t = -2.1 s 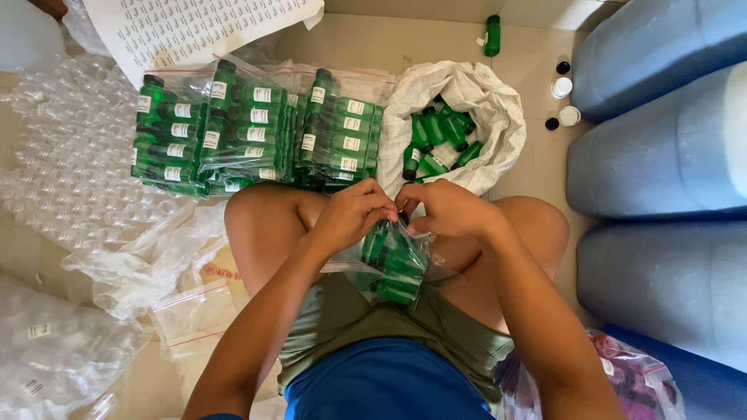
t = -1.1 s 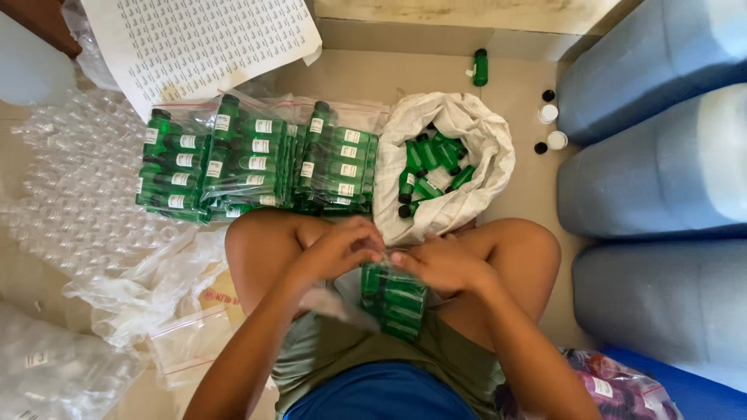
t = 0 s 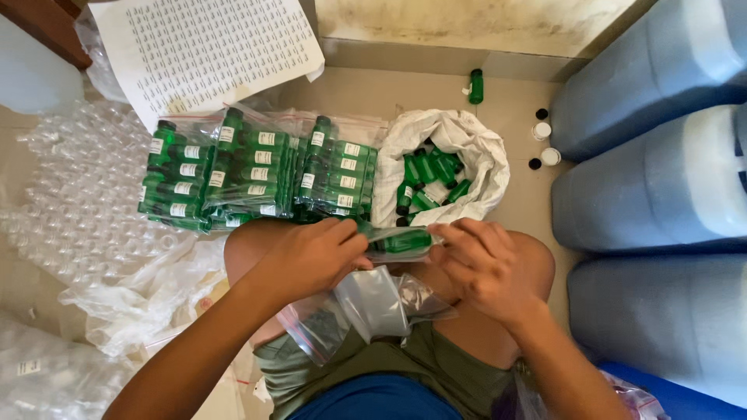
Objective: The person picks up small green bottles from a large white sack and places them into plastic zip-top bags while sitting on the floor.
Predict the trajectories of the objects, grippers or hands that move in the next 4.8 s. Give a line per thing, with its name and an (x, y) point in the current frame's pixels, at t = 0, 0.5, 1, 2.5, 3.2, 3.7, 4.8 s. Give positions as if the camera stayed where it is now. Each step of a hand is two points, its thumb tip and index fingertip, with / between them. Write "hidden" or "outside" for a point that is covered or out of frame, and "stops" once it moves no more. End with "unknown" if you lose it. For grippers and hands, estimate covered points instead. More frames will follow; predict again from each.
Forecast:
clear zip-top bag of green bottles: (399, 241) (401, 242) (409, 247) (404, 249) (407, 261) (407, 254) (415, 221)
small green bottle with black cap: (405, 241) (408, 241) (417, 245) (417, 232) (423, 243) (421, 239) (425, 220)
left hand: (368, 261)/(351, 251) (371, 247)/(353, 243) (411, 260)/(405, 228) (393, 244)/(385, 222) (407, 235)/(385, 224) (420, 253)/(375, 209) (413, 222)/(400, 209)
right hand: (433, 255)/(432, 254) (432, 242)/(431, 245) (448, 228)/(444, 233) (438, 227)/(434, 220) (403, 237)/(422, 232) (421, 221)/(422, 231) (442, 194)/(440, 194)

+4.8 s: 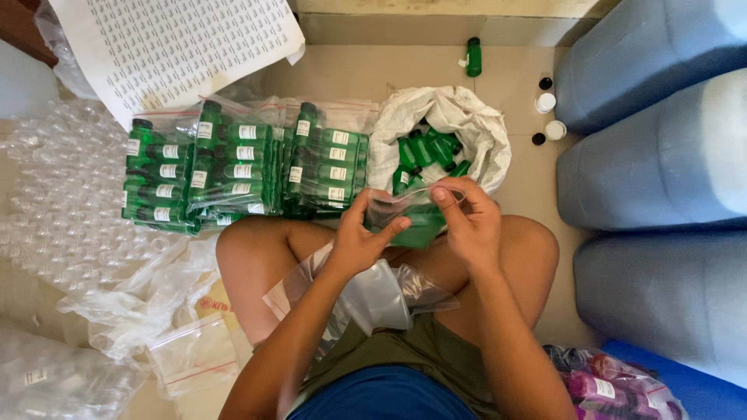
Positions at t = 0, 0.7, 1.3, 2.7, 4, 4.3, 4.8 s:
clear zip-top bag of green bottles: (409, 217) (405, 232) (405, 229) (401, 213) (427, 213) (428, 216) (420, 217)
left hand: (406, 219)/(392, 204) (394, 247)/(392, 239) (378, 240)/(359, 242) (369, 212)/(359, 213) (417, 199)/(414, 203) (415, 197)/(412, 207) (411, 215)/(400, 212)
right hand: (436, 188)/(434, 187) (432, 234)/(430, 232) (436, 228)/(439, 228) (447, 210)/(444, 212) (445, 207)/(444, 209) (438, 220)/(441, 204) (434, 216)/(437, 216)

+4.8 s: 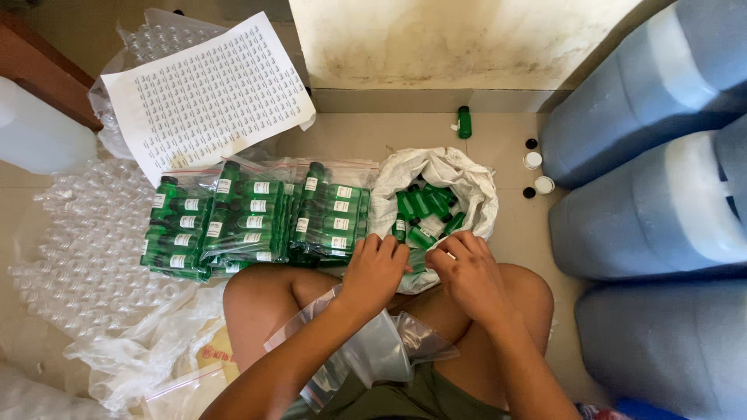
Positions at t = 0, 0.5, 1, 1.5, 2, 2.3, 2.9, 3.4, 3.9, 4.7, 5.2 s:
clear zip-top bag of green bottles: (417, 264) (416, 263) (415, 262) (406, 262) (407, 258) (402, 253) (404, 255) (403, 257) (406, 252) (410, 245) (411, 249)
left hand: (408, 261)/(398, 259) (404, 257)/(396, 261) (403, 258)/(396, 264) (393, 268)/(379, 259) (383, 267)/(376, 259) (384, 264)/(380, 250) (382, 258)/(376, 253) (374, 251)/(369, 253) (381, 240)/(377, 238) (398, 239)/(393, 227) (392, 246)/(386, 229)
right hand: (430, 263)/(433, 263) (427, 264)/(430, 263) (426, 263)/(431, 265) (430, 255)/(435, 257) (437, 253)/(441, 247) (415, 265)/(414, 253) (428, 251)/(434, 251) (432, 248)/(442, 250) (440, 251)/(447, 251) (413, 234)/(424, 234) (411, 253)/(421, 245)

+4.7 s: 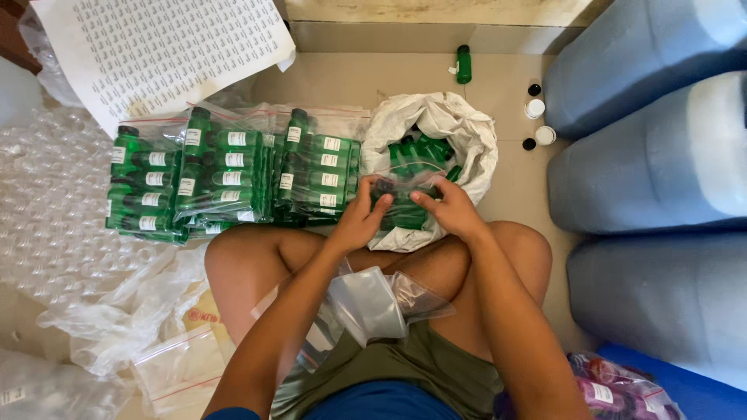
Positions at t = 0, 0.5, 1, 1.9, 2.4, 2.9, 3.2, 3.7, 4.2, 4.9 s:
clear zip-top bag of green bottles: (404, 203) (404, 207) (399, 214) (398, 211) (396, 214) (399, 212) (396, 213) (401, 218) (393, 228) (394, 236)
left hand: (392, 197)/(385, 184) (385, 204)/(377, 186) (396, 221)/(362, 183) (387, 216)/(370, 188) (378, 205)/(354, 192) (388, 220)/(377, 186) (389, 221)/(383, 193) (393, 235)/(383, 192) (379, 227)/(381, 206) (371, 241)/(361, 229)
right hand: (407, 190)/(419, 191) (405, 211)/(415, 202) (411, 235)/(414, 209) (407, 226)/(413, 194) (405, 225)/(407, 195) (427, 201)/(421, 189) (420, 201)/(414, 189) (428, 211)/(424, 191) (423, 221)/(416, 222) (423, 229)/(430, 218)

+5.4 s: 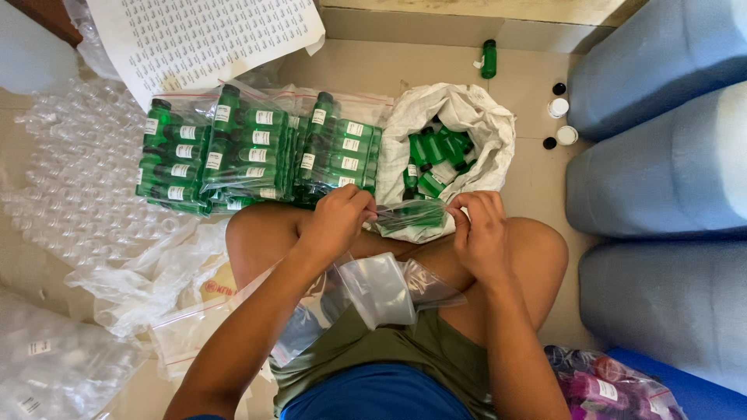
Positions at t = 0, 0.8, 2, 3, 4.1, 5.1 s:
clear zip-top bag of green bottles: (409, 216) (397, 216) (410, 219) (422, 212) (414, 216) (428, 216)
left hand: (376, 213)/(368, 211) (344, 217)/(352, 212) (403, 215)/(399, 216) (407, 205)/(408, 210) (393, 210)/(388, 208) (421, 208)/(419, 208)
right hand: (450, 207)/(453, 211) (439, 216)/(438, 208) (419, 216)/(420, 214) (429, 215)/(433, 218) (427, 213)/(433, 213) (433, 212)/(439, 214)

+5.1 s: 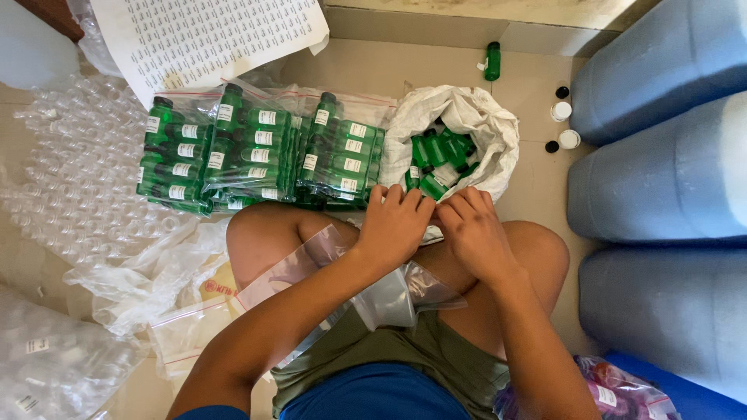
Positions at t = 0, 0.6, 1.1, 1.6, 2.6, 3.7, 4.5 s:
clear zip-top bag of green bottles: (430, 219) (416, 220) (406, 224) (406, 224) (391, 224) (400, 220) (411, 214)
left hand: (423, 212)/(421, 211) (397, 216)/(394, 220) (388, 231)/(371, 228) (378, 234)/(363, 231) (384, 236)/(376, 232) (386, 214)/(374, 221) (392, 217)/(381, 213)
right hand: (435, 216)/(441, 218) (430, 221)/(433, 222) (434, 229)/(440, 229) (441, 226)/(446, 226) (395, 235)/(405, 241) (415, 221)/(427, 224) (432, 210)/(440, 210)

